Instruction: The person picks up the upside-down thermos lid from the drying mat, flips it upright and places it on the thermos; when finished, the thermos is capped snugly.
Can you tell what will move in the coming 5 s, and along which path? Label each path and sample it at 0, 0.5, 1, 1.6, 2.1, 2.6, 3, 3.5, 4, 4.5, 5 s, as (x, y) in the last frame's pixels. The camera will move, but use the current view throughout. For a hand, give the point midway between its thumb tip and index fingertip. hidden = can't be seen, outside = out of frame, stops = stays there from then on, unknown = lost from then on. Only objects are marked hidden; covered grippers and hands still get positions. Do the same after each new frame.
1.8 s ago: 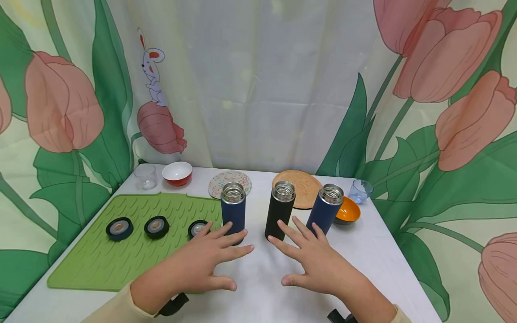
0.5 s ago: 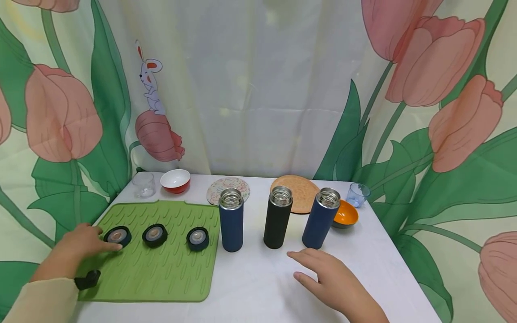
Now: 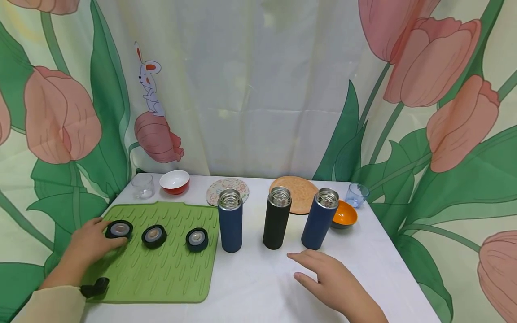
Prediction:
navy blue thermos lid: (119, 231) (154, 214) (207, 236) (243, 255) (243, 256) (245, 254) (242, 260) (241, 255) (241, 247) (240, 246) (217, 189)
left hand: (117, 231) (154, 216) (210, 239) (248, 261) (248, 262) (244, 253) (242, 257) (246, 252) (245, 248) (245, 246) (222, 191)
right hand: (292, 267) (283, 267) (269, 252) (250, 257) (245, 259) (250, 257) (249, 254) (249, 256) (250, 248) (248, 244) (240, 208)

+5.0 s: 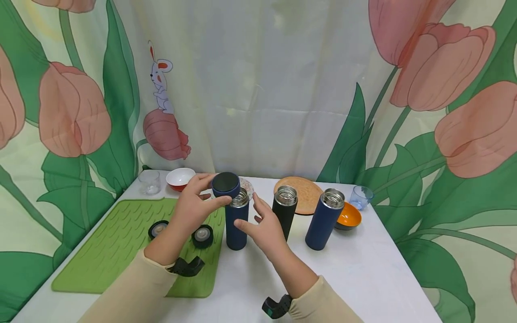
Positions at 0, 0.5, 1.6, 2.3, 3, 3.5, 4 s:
navy blue thermos lid: (226, 185) (227, 184) (237, 192) stops
left hand: (229, 188) (230, 186) (240, 195) (243, 197) (240, 191) stops

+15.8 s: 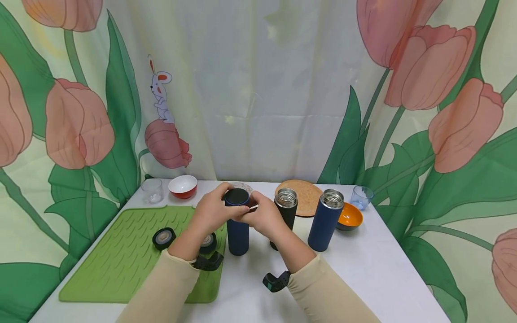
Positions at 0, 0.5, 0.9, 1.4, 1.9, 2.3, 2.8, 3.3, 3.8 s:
right hand: (241, 213) (240, 213) (245, 214) (241, 214) (241, 213) (241, 213) (246, 212) (259, 230) (266, 241)

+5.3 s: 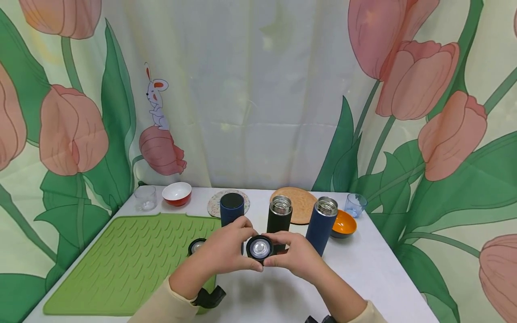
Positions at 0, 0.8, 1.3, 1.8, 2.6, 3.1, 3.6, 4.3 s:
black thermos lid with steel top: (259, 248) (262, 247) (264, 244) (267, 243) (267, 235) (271, 236) (279, 220) (284, 199)
left hand: (264, 257) (267, 254) (267, 250) (264, 243) (268, 240) (273, 244) (283, 223) (286, 201)
right hand: (265, 250) (266, 251) (266, 250) (270, 249) (276, 235) (276, 240) (295, 214) (281, 215)

